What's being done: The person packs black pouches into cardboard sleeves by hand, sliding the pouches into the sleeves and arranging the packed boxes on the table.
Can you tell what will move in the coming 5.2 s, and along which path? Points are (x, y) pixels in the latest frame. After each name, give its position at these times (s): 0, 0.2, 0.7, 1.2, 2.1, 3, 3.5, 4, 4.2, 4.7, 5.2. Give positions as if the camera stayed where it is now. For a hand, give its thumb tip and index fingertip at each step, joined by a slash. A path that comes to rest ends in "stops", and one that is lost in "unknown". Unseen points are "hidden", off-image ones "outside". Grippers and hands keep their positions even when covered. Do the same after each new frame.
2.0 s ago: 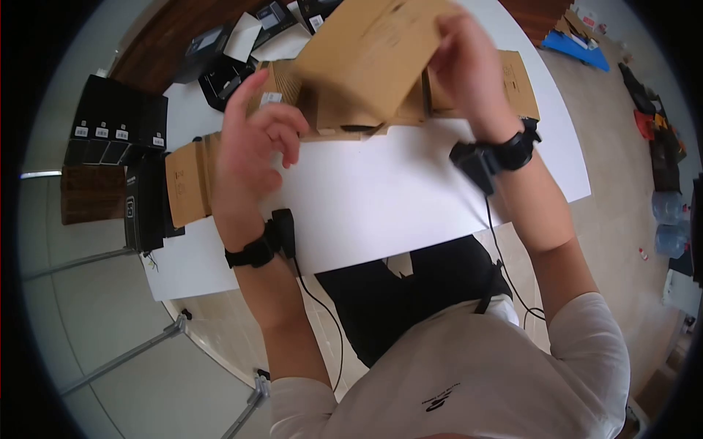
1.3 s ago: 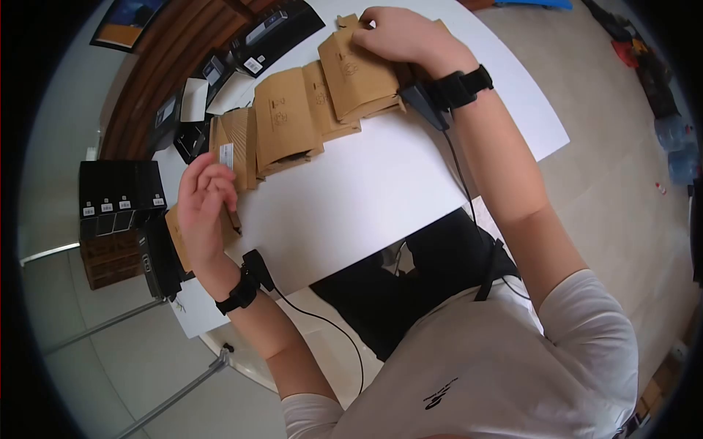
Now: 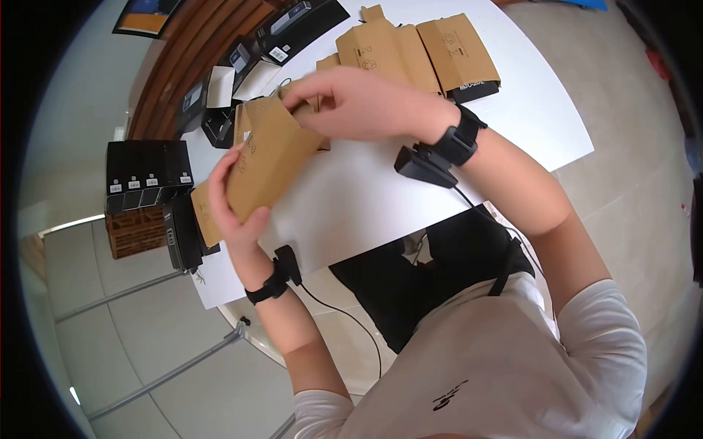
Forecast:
plain brown cardboard sleeve: (267, 156) (261, 148) (265, 183) (259, 179) (246, 162) (252, 168) (247, 168) (246, 170) (242, 174) (244, 169) (242, 181)
black fabric pouch: hidden hidden hidden (298, 155) (288, 138) (294, 154) (283, 137) (282, 140) (279, 146) (280, 137) (280, 157)
left hand: (269, 196)/(233, 152) (224, 195)/(211, 134) (205, 218)/(225, 152) (208, 208)/(227, 155) (210, 185)/(212, 147) (212, 196)/(230, 142) (210, 194)/(224, 147) (210, 201)/(227, 145) (208, 206)/(225, 147) (213, 198)/(226, 146) (211, 202)/(231, 148)
right hand: (300, 122)/(282, 108) (310, 139)/(287, 115) (305, 184)/(280, 165) (303, 173)/(282, 153) (301, 158)/(274, 128) (305, 165)/(266, 143) (295, 157)/(281, 118) (298, 153)/(288, 143) (299, 162)/(293, 157) (299, 150)/(285, 119) (302, 159)/(284, 134)

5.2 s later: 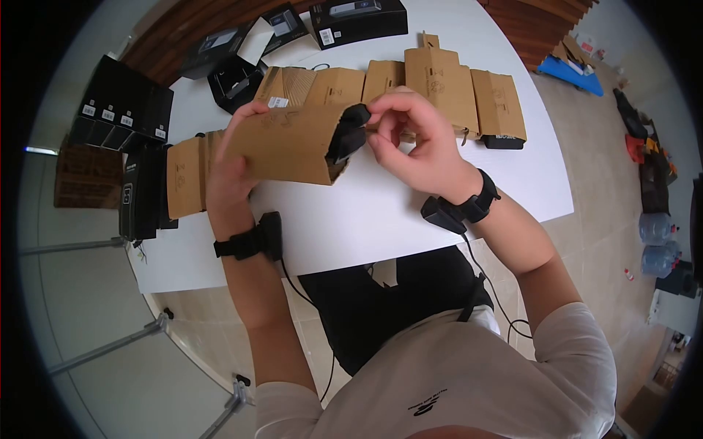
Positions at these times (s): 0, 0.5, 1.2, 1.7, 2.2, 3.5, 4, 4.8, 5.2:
plain brown cardboard sleeve: (283, 143) (288, 154) (301, 132) (326, 86) (370, 86) (362, 67) stops
striped cardboard sleeve with barcode label: (285, 88) (285, 88) (285, 88) (285, 88) (285, 88) (342, 126) (341, 99) (307, 121) (284, 111)
black fabric pouch: (348, 133) (352, 147) hidden hidden hidden hidden hidden hidden hidden
black fabric pouch: hidden hidden hidden hidden hidden (390, 93) (402, 84) (395, 104) (408, 68)
left hand: (238, 153)/(265, 105) (245, 162)/(272, 112) (259, 147)/(274, 102) (301, 123)/(274, 78) (385, 124)/(337, 84) (322, 178)/(303, 97) (311, 154)/(295, 66) (288, 173)/(267, 98) (268, 169)/(249, 96)
right hand: (369, 145)/(369, 111) (370, 165)/(371, 129) (370, 139)/(373, 114) (392, 107)/(397, 70) (436, 63)/(439, 55) (402, 104)/(391, 91) (406, 101)/(391, 90) (399, 90)/(390, 71) (459, 51)/(430, 46)

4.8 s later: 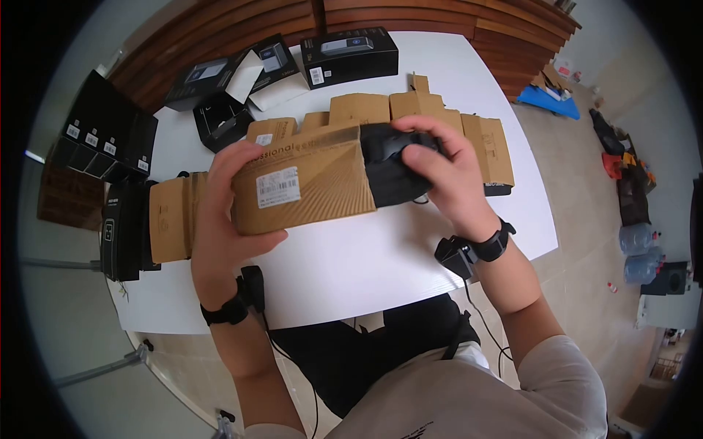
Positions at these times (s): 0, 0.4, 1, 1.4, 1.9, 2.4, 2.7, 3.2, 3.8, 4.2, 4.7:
striped cardboard sleeve with barcode label: (304, 182) (278, 167) (305, 183) (290, 175) (282, 173) (296, 190) (287, 184) (281, 171) (290, 180) (306, 197) (307, 209)
black fabric pouch: (395, 165) (407, 123) (395, 165) (379, 147) (358, 148) (366, 170) (358, 167) (346, 155) (350, 167) (368, 192) (369, 206)
left hand: (282, 232)/(261, 153) (261, 227)/(240, 145) (283, 233)/(269, 152) (276, 225)/(258, 147) (270, 226)/(250, 145) (276, 236)/(270, 163) (270, 233)/(259, 160) (264, 226)/(250, 149) (269, 229)/(262, 156) (275, 240)/(281, 167) (273, 250)/(283, 172)
right hand: (400, 150)/(390, 128) (461, 107)/(430, 99) (398, 157)/(384, 131) (391, 164)/(384, 141) (373, 195)/(369, 155) (371, 195)/(366, 189) (369, 197)/(366, 177) (368, 198)/(363, 181) (380, 173)/(379, 174) (389, 165)/(385, 152) (376, 183)/(373, 172)

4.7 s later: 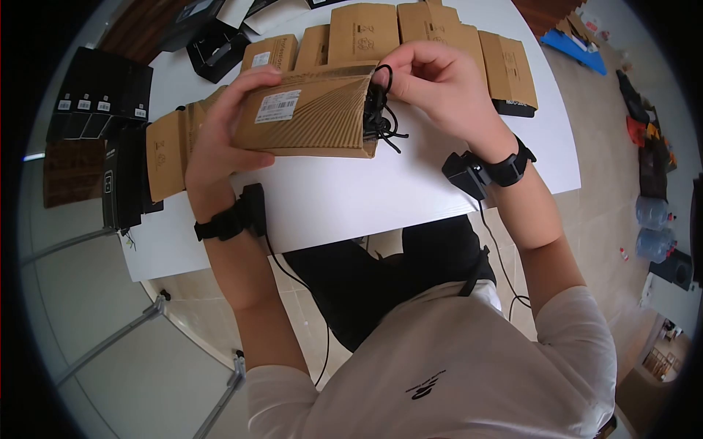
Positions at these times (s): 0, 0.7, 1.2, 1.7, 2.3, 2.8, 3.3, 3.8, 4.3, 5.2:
striped cardboard sleeve with barcode label: (303, 112) (239, 54) (256, 69) (277, 69) (275, 71) (280, 34) stops
plain brown cardboard sleeve: (507, 70) (507, 70) (507, 70) (506, 70) (505, 69) (514, 78) (484, 36) (283, 83) (275, 86) (254, 74)
black fabric pouch: (514, 109) (514, 109) (514, 109) (515, 109) (516, 110) (480, 98) (425, 86) (342, 79) (341, 76) (353, 52)
left hand: (268, 162)/(276, 77) (240, 88)/(207, 62) (263, 95)/(222, 68) (254, 83)/(247, 69) (251, 86)/(243, 75) (245, 84)/(240, 75) (211, 72)/(203, 67) (230, 101)/(233, 62) (218, 94)/(236, 58) (205, 98)/(215, 59)
right hand: (382, 82)/(379, 72) (413, 48)/(409, 43) (427, 30)/(431, 28) (483, 36)/(483, 33) (506, 108)/(528, 74) (512, 112)/(542, 86) (510, 101)/(522, 26) (323, 126)/(294, 48) (342, 112)/(343, 38) (361, 57)/(363, 18)

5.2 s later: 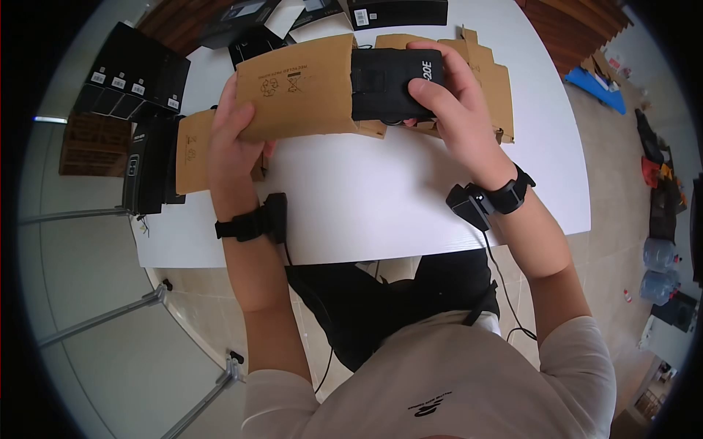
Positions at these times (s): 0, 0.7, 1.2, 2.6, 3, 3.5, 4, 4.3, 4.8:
plain brown cardboard sleeve: (294, 88) (284, 80) (294, 87) (289, 109) (284, 109) (282, 98) (290, 95) (275, 89) (309, 108)
black fabric pouch: (395, 85) (437, 51) (418, 98) (403, 141) (405, 140) (400, 111) (387, 99) (369, 86) (387, 113)
left hand: (248, 104)/(259, 67) (238, 98)/(250, 64) (240, 104)/(259, 68) (232, 122)/(249, 57) (234, 128)/(256, 61) (236, 122)/(255, 62) (242, 124)/(261, 63) (225, 120)/(250, 61) (248, 104)/(273, 64)
right hand: (402, 91)/(406, 51) (486, 36)/(458, 26) (435, 65)/(411, 49) (393, 109)/(378, 93) (397, 102)/(380, 92) (426, 75)/(398, 78) (394, 100)/(380, 70) (404, 90)/(396, 66) (386, 112)/(383, 100)

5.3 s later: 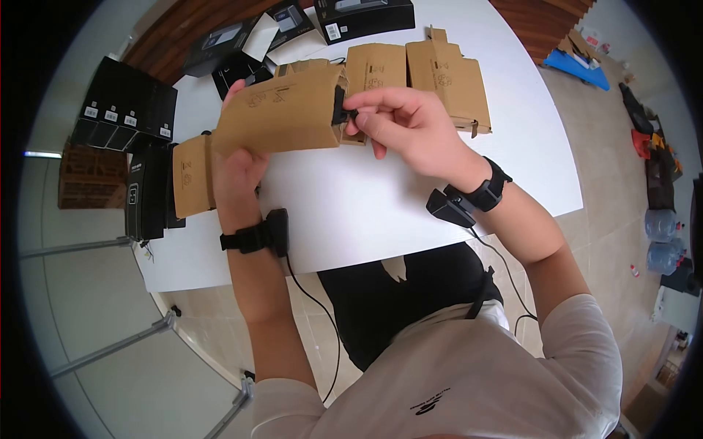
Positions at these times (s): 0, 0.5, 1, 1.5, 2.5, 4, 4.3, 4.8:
plain brown cardboard sleeve: (437, 72) (437, 72) (437, 72) (437, 72) (424, 94) (278, 106) (286, 110) (291, 126)
plain brown cardboard sleeve: (279, 111) (304, 115) (393, 51) (534, 121) (508, 105) stops
black fabric pouch: (341, 106) (333, 97) (324, 85) (519, 151) hidden (511, 136) stops
black fabric pouch: hidden hidden hidden hidden hidden (356, 62) (346, 91) (356, 117)
left hand: (228, 138)/(242, 87) (244, 116)/(244, 82) (246, 138)/(274, 85) (223, 162)/(273, 87) (214, 156)/(268, 94) (258, 145)/(259, 94) (238, 129)/(253, 105) (218, 137)/(254, 99)
right hand: (363, 119)/(346, 108) (350, 129)/(343, 86) (446, 47)/(439, 24) (558, 107)/(546, 102) (436, 73)/(458, 38) (348, 98)/(377, 92) (365, 122)/(356, 64) (359, 139)/(356, 85)

